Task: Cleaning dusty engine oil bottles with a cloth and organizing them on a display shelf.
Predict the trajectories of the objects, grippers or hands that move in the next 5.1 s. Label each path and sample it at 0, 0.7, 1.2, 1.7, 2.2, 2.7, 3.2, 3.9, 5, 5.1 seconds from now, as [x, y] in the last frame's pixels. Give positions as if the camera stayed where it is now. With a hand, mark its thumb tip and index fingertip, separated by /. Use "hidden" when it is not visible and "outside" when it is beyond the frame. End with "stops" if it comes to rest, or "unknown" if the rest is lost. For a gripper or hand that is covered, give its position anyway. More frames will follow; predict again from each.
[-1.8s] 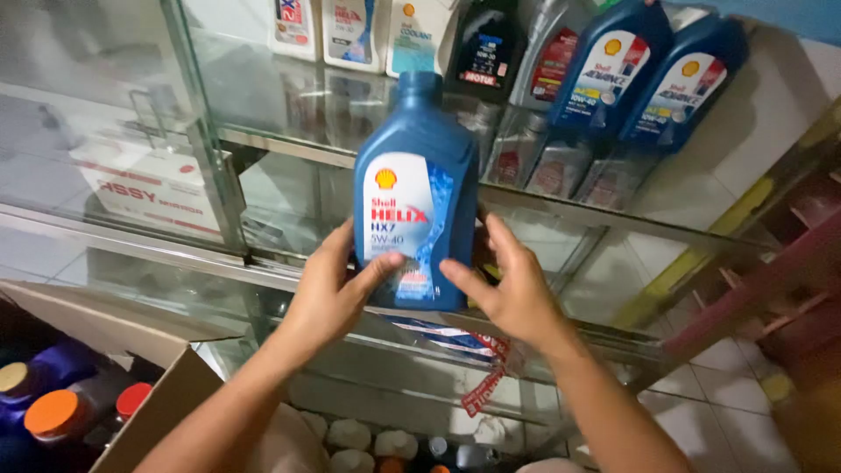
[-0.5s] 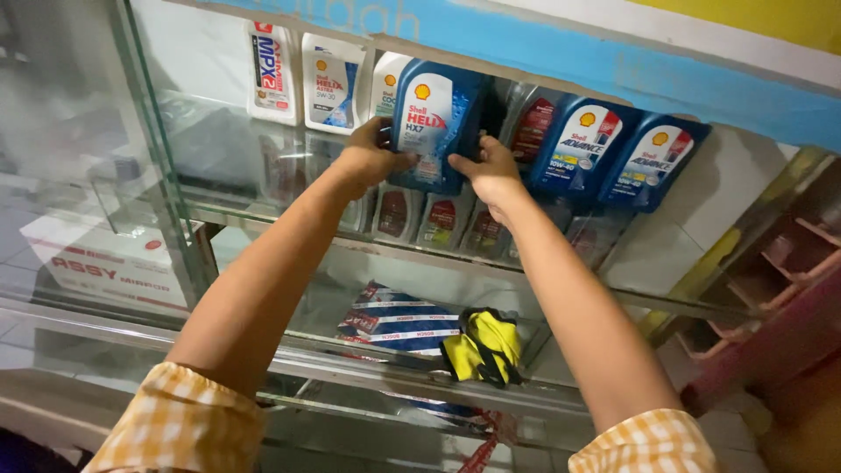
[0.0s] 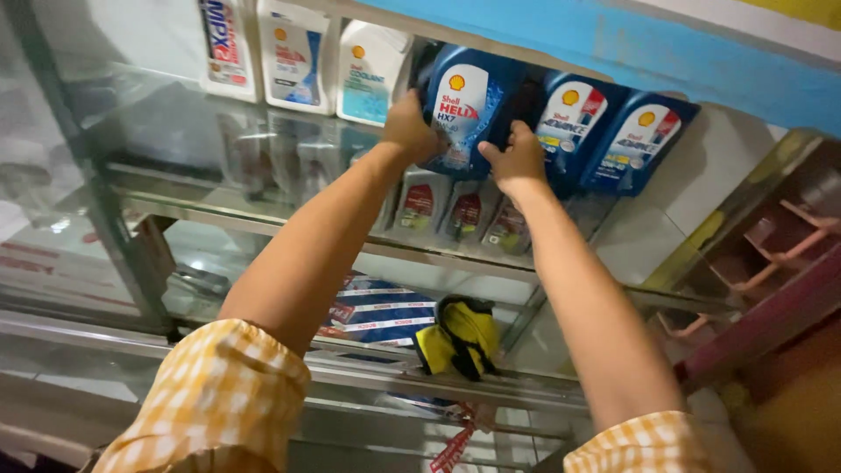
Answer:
blue Shell Helix HX7 oil bottle: [467, 110] [490, 95] [486, 97] [482, 102] [482, 103] [489, 104] [481, 134] [481, 134] hidden hidden
yellow and grey cloth: [457, 338] [457, 338] [457, 338] [457, 338] [457, 338] [457, 338] [457, 338] [459, 339] [438, 445] [441, 448]
left hand: [446, 141]/[423, 103] [462, 127]/[443, 95] [448, 132]/[433, 123] [442, 129]/[433, 126] [434, 131]/[436, 128] [434, 128]/[433, 121] [449, 156]/[447, 135] [341, 461]/[337, 453] outside/[403, 458] outside/[401, 457]
right hand: [480, 146]/[506, 129] [487, 154]/[501, 142] [492, 154]/[506, 138] [494, 165]/[503, 135] [487, 166]/[503, 134] [496, 163]/[505, 143] [485, 137]/[483, 132] [469, 365]/[479, 342] outside/[451, 441] outside/[458, 441]

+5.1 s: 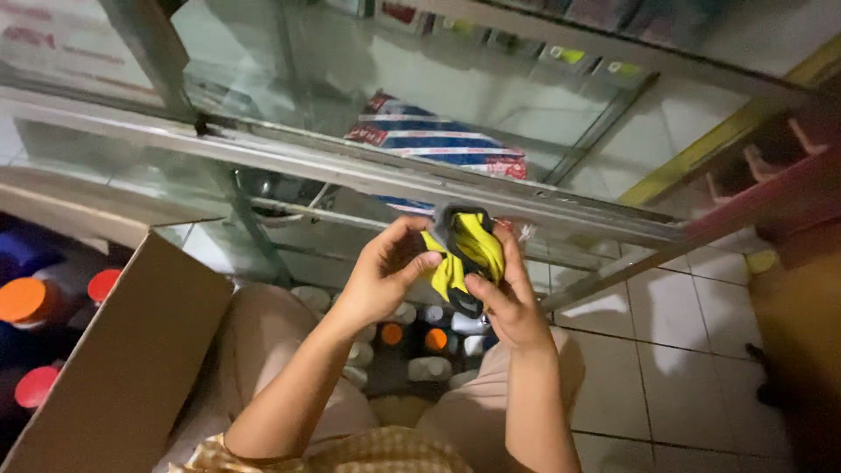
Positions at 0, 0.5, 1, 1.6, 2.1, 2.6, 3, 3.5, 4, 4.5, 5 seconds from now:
yellow and grey cloth: [463, 256] [440, 311] [407, 319] [375, 327] [355, 295] [130, 300] [93, 301] [256, 243] [431, 315] [472, 339] [488, 332]
blue Shell Helix HX7 oil bottle: hidden outside outside outside outside outside outside [17, 276] [345, 301] [415, 295] [403, 297]
left hand: [434, 255]/[431, 234] [340, 269]/[338, 260] [362, 298]/[355, 295] [292, 282]/[285, 273] [219, 366]/[223, 353] outside outside outside [345, 243]/[346, 189] [397, 307]/[405, 244] [359, 314]/[413, 299]
right hand: [475, 279]/[487, 228] [431, 297]/[442, 277] [388, 341]/[388, 324] [362, 322]/[365, 319] [303, 302]/[320, 292] [9, 326]/[13, 301] outside [135, 281]/[140, 204] [384, 359]/[368, 295] [438, 334]/[431, 286] [450, 314]/[469, 277]

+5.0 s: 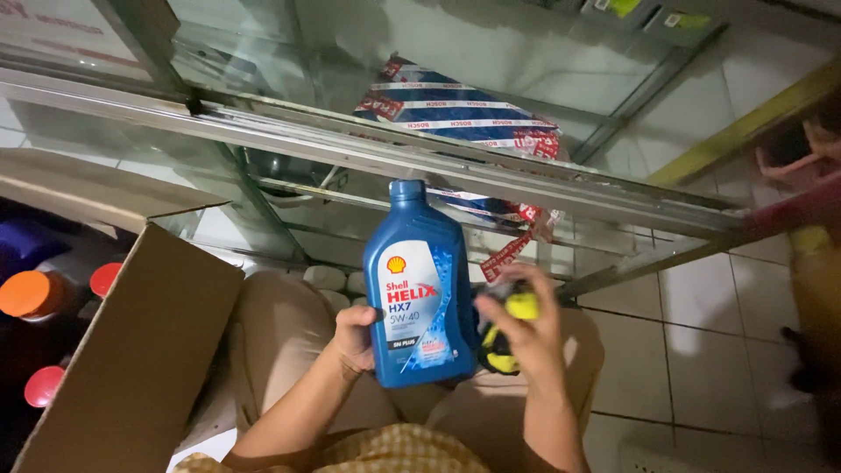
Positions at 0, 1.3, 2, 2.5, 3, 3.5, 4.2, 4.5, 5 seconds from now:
yellow and grey cloth: [507, 328] [440, 285] [532, 232] [497, 185] [566, 222] [435, 280] [511, 260] [549, 220] [526, 223]
blue Shell Helix HX7 oil bottle: [418, 292] [427, 262] [434, 290] [436, 306] [440, 279] [439, 271] [446, 277] [445, 288] [435, 251]
left hand: [371, 313]/[429, 296] [391, 282]/[424, 284] [425, 327]/[446, 253] [427, 324]/[450, 285] [448, 311]/[441, 223] [443, 333]/[435, 248] [432, 334]/[438, 212] [391, 304]/[446, 271] [398, 241]/[415, 224]
right hand: [470, 316]/[492, 276] [449, 312]/[450, 290] [517, 251]/[521, 223] [501, 189]/[502, 187] [577, 228]/[596, 188] [437, 291]/[438, 248] [507, 278]/[488, 253] [514, 254]/[493, 230] [473, 254]/[487, 232]

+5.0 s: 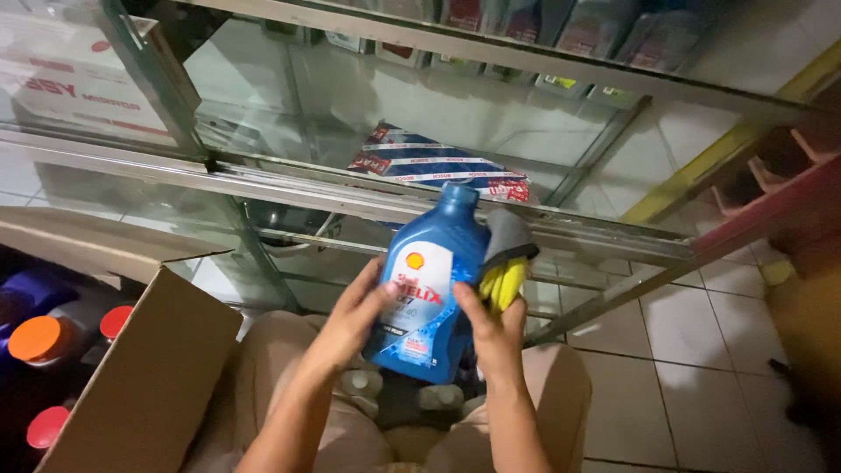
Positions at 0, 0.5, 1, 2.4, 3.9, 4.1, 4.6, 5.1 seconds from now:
yellow and grey cloth: [506, 260] [418, 337] [444, 255] [511, 261] [528, 267] [529, 284] [480, 286] [517, 299]
blue Shell Helix HX7 oil bottle: [427, 289] [392, 259] [412, 297] [434, 307] [434, 293] [432, 259] [413, 304] [420, 283]
left hand: [393, 281]/[408, 266] [351, 252]/[378, 253] [381, 276]/[402, 271] [431, 331]/[405, 286] [433, 319]/[398, 266] [436, 305]/[382, 244] [414, 335]/[397, 280] [408, 322]/[370, 284]
right hand: [460, 290]/[473, 270] [423, 361]/[425, 327] [450, 272]/[465, 236] [498, 288]/[490, 267] [509, 273]/[517, 255] [518, 287]/[529, 267] [432, 286]/[460, 257] [512, 305]/[524, 296]

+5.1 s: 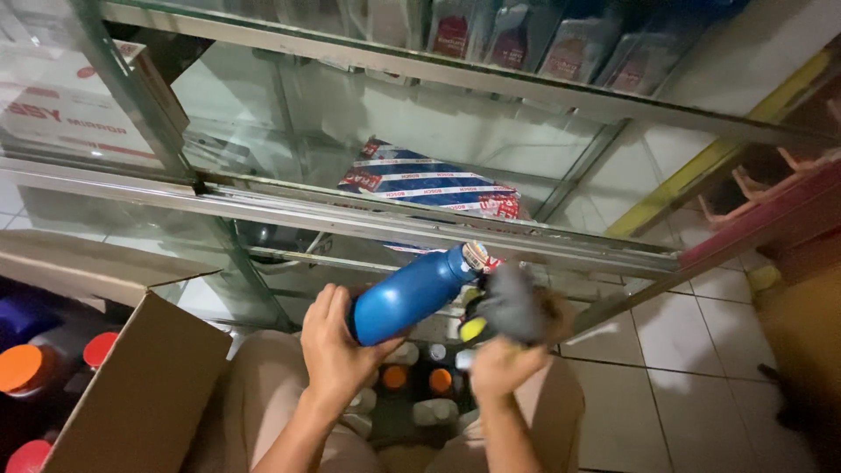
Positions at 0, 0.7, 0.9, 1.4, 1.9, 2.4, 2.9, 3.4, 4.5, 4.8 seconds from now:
yellow and grey cloth: [506, 309] [484, 291] [497, 284] [515, 307] [486, 315] [485, 318] [528, 287] [498, 310] [454, 309] [453, 312]
blue Shell Helix HX7 oil bottle: [410, 296] [416, 307] [420, 307] [423, 314] [393, 301] [388, 306] [419, 310] [427, 334] [416, 296] [389, 272]
left hand: [399, 334]/[360, 297] [402, 336]/[374, 296] [400, 338]/[381, 294] [384, 345]/[388, 296] [384, 333]/[381, 289] [371, 328]/[383, 296] [417, 343]/[384, 294] [432, 364]/[414, 318] [413, 322]/[387, 298] [373, 284]/[366, 262]
right hand: [501, 315]/[513, 306] [490, 281]/[484, 257] [508, 276]/[483, 256] [524, 305]/[505, 274] [491, 330]/[508, 272] [475, 294]/[486, 270] [533, 278]/[505, 251] [488, 322]/[488, 310] [428, 308]/[448, 275] [447, 321]/[454, 288]

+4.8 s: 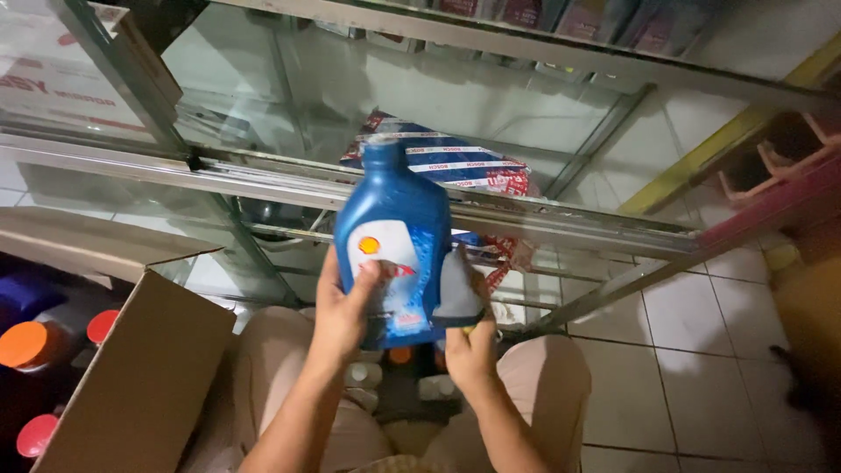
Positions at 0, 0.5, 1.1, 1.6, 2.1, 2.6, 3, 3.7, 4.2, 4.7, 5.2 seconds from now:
yellow and grey cloth: [459, 292] [487, 258] [435, 286] [428, 309] [474, 317] [445, 345] [421, 357] [436, 262] [416, 294] [420, 326] [432, 320]
blue Shell Helix HX7 oil bottle: [392, 250] [429, 294] [426, 279] [408, 266] [390, 254] [395, 241] [371, 253] [396, 282] [391, 267] [384, 270] [405, 281]
left hand: [375, 262]/[368, 240] [418, 294]/[415, 275] [395, 294]/[390, 269] [371, 277]/[377, 263] [327, 244]/[371, 236] [352, 246]/[375, 236] [337, 269]/[369, 235] [349, 284]/[405, 265] [349, 287]/[397, 270] [345, 293]/[390, 267] [346, 283]/[416, 282]
right hand: [452, 301]/[460, 268] [484, 264]/[500, 215] [423, 287]/[430, 237] [421, 312]/[434, 261] [465, 318]/[460, 294] [411, 353]/[468, 297] [407, 366]/[414, 296] [453, 261]/[461, 216] [385, 327]/[390, 277] [393, 351]/[378, 319] [416, 330]/[432, 288]

